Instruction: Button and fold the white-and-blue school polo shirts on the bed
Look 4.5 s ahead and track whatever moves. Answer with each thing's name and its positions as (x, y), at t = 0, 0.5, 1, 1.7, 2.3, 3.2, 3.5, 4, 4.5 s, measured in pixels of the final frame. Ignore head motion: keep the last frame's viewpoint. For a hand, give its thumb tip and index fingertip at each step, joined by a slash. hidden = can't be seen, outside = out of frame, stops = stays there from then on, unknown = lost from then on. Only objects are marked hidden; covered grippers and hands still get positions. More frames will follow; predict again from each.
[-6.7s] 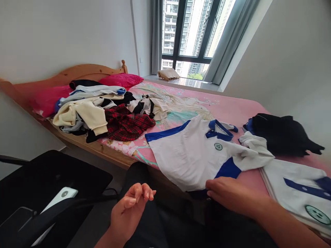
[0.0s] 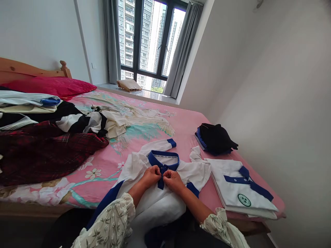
left hand: (159, 177)/(158, 175) (159, 177)/(159, 173) (160, 178)/(160, 176) (161, 169)/(162, 165) (162, 169)/(161, 169) (161, 171)/(162, 170) (161, 170)/(161, 170) (162, 170)/(162, 171) (161, 171)/(161, 168)
right hand: (165, 178)/(163, 178) (163, 179)/(162, 181) (162, 176)/(163, 179) (167, 171)/(166, 169) (167, 170)/(167, 168) (167, 172)/(165, 171) (168, 172)/(165, 170) (167, 170)/(165, 172) (165, 173)/(164, 173)

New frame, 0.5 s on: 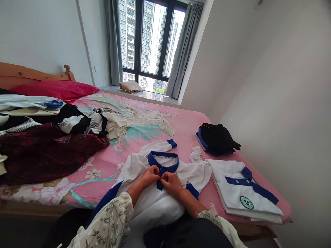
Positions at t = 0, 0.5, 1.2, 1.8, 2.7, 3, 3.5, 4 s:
left hand: (159, 178)/(158, 174) (159, 179)/(159, 176) (160, 170)/(161, 166) (161, 170)/(160, 170) (160, 171)/(161, 171) (160, 171)/(161, 171) (161, 171)/(162, 172) (160, 171)/(160, 168)
right hand: (162, 180)/(162, 182) (162, 177)/(163, 180) (167, 172)/(165, 170) (166, 171)/(166, 168) (166, 172)/(164, 172) (168, 172)/(164, 171) (167, 171)/(165, 172) (164, 173)/(164, 174)

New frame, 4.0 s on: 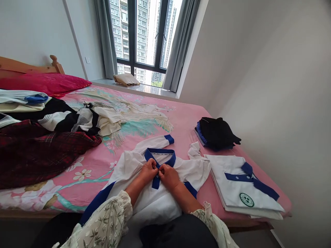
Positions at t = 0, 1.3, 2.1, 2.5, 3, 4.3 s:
white-and-blue long-sleeved polo shirt: (154, 202) (153, 202) (153, 201) (153, 203) (152, 200) (142, 192)
left hand: (156, 170)/(155, 167) (154, 170)/(153, 167) (155, 170)/(153, 168) (156, 166)/(152, 168) (150, 161)/(153, 163) (82, 148)/(82, 144)

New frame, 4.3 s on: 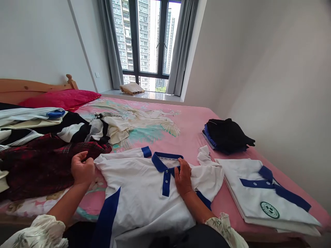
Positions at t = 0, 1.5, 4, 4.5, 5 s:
white-and-blue long-sleeved polo shirt: (153, 200) (157, 200) (170, 169) (167, 170) (164, 170)
left hand: (95, 157)/(95, 153) (134, 154)/(134, 154) (119, 215)/(119, 209) (115, 220)/(115, 216) (115, 215)/(112, 223)
right hand: (177, 168)/(178, 160) (199, 157)/(199, 161) unknown

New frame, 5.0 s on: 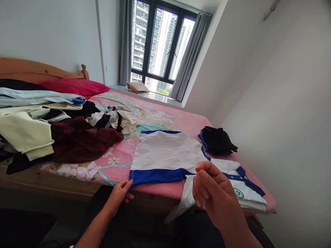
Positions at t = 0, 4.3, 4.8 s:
white-and-blue long-sleeved polo shirt: (170, 156) (157, 158) (157, 158)
right hand: (204, 177)/(201, 176) (134, 148)/(133, 142) (131, 147)/(136, 146)

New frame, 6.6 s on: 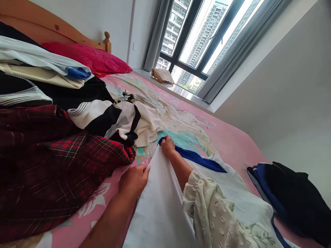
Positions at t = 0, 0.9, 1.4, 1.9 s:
white-and-blue long-sleeved polo shirt: (191, 214) (200, 204) (198, 203) (192, 208)
left hand: (149, 167)/(146, 177) (149, 170)/(148, 166) stops
right hand: (162, 137)/(163, 135) (213, 150)/(215, 150) (199, 138)/(198, 139) (164, 132)/(164, 132)

